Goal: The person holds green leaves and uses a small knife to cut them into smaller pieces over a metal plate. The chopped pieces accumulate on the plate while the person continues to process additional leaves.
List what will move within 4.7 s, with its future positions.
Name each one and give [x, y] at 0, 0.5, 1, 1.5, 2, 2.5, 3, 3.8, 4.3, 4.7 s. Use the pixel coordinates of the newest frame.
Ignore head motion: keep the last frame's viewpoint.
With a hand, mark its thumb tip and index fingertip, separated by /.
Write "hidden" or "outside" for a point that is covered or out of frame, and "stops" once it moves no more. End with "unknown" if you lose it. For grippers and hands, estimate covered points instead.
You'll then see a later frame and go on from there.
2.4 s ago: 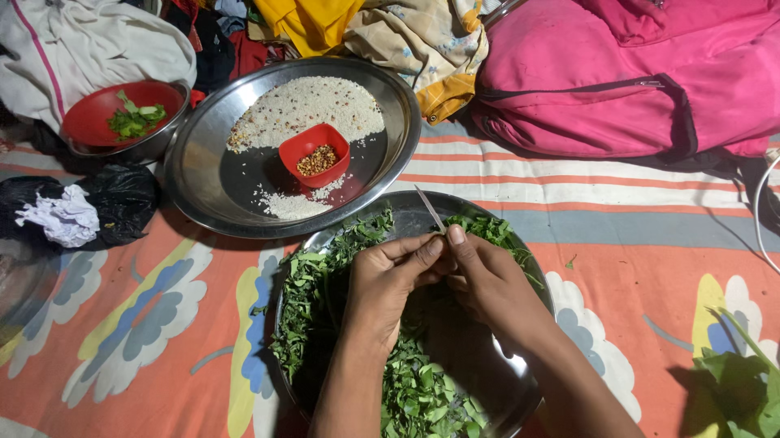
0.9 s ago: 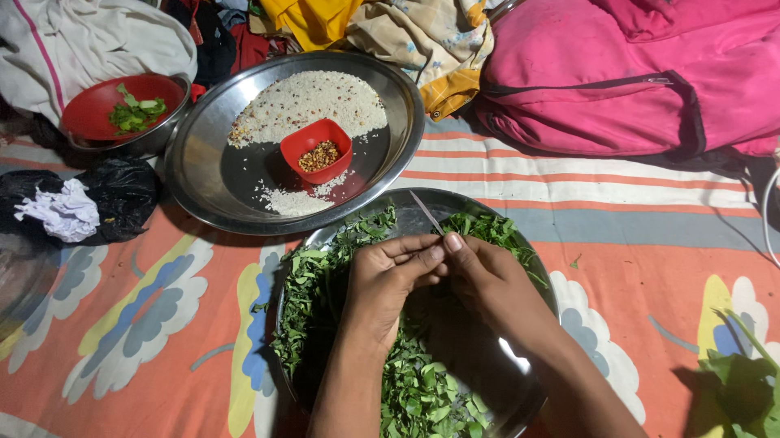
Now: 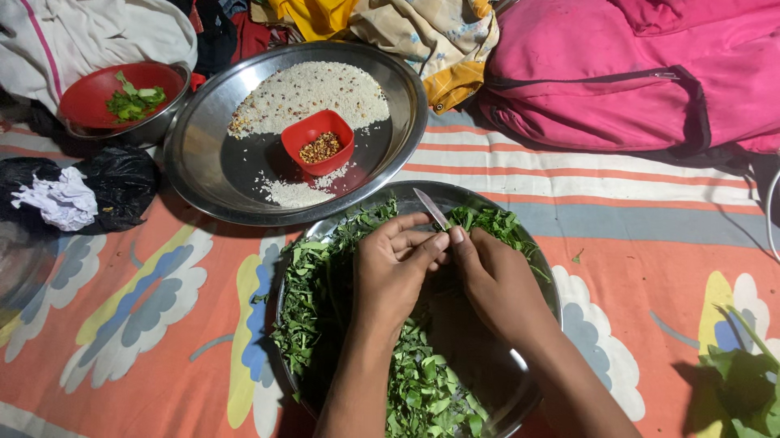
small knife with red handle: [444, 224] [451, 218] [447, 220] [439, 227] [480, 206] [476, 205] [466, 211] [471, 211] [477, 212] [504, 208]
small wad of green leaves: [447, 241] [447, 230] [446, 231] [443, 244] [485, 217] [484, 216] [476, 220] [465, 220] hidden hidden
left hand: [446, 237]/[434, 216] [435, 232]/[428, 213] [436, 233]/[425, 209] [433, 239]/[412, 218] [434, 233]/[420, 227] [450, 237]/[428, 216] [455, 229]/[444, 212] [460, 234]/[446, 219] [442, 233]/[435, 224] [443, 236]/[431, 202]
right hand: [456, 233]/[464, 264] [467, 227]/[457, 251] [456, 236]/[474, 258] [450, 235]/[438, 266] [479, 234]/[505, 234] [489, 246]/[498, 216] [479, 238]/[490, 221] [477, 247]/[489, 214] [482, 241]/[492, 212] [490, 224]/[508, 208]

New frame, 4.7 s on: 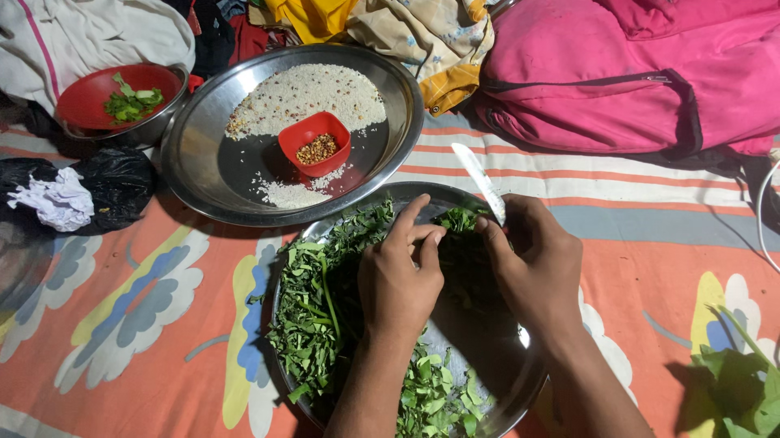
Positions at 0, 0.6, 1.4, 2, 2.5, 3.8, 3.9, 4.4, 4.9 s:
small knife with red handle: [497, 208] [459, 224] [524, 194] [647, 276] [647, 276] [647, 276] hidden hidden hidden
large green leaves with long stem: [741, 386] [741, 386] [741, 386] [741, 386] outside [602, 264] [583, 259] [592, 265] [567, 267]
left hand: [438, 236]/[426, 202] [445, 220]/[437, 200] [442, 200]/[445, 200] [547, 246]/[531, 228] [778, 405]/[753, 386] [540, 238]/[544, 262] [549, 249]/[537, 272] [571, 266]/[540, 324] [539, 257]/[535, 307]
right hand: [484, 224]/[502, 207] [464, 244]/[477, 227] [505, 218]/[496, 207] [642, 253]/[714, 217] outside [664, 271]/[681, 231] [612, 275]/[643, 248] [621, 251]/[647, 236] [585, 335]/[588, 270]

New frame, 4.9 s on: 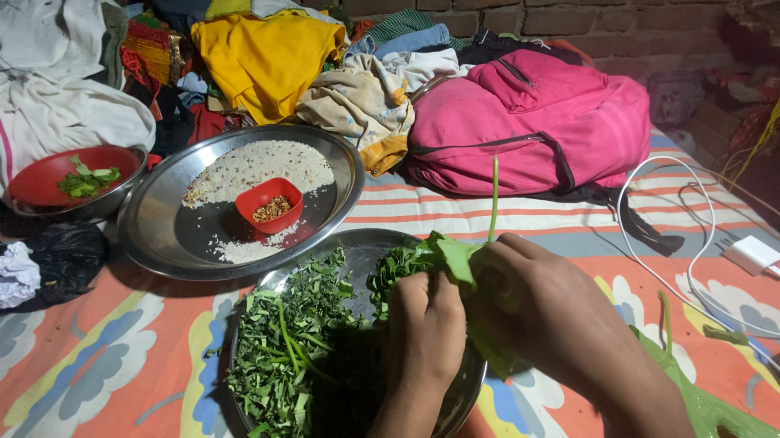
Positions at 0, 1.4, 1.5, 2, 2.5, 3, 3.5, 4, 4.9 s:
large green leaves with long stem: [469, 274] [445, 303] [436, 312] [424, 323] [418, 316] [422, 316] [447, 309] [462, 301] [444, 314]
left hand: [448, 266]/[452, 308] [436, 265]/[440, 254] [426, 266]/[438, 247] [407, 257]/[419, 231] [400, 280]/[412, 256] [389, 294]/[421, 267] [459, 293]/[441, 279] [446, 276]/[432, 261] [440, 276]/[435, 257]
right hand: [485, 319]/[479, 270] [478, 261]/[465, 252] [473, 262]/[459, 251] [461, 267]/[445, 259] [453, 268]/[438, 264] [462, 254]/[443, 256] [471, 265]/[463, 258] [469, 266]/[465, 256] [464, 275]/[467, 247]

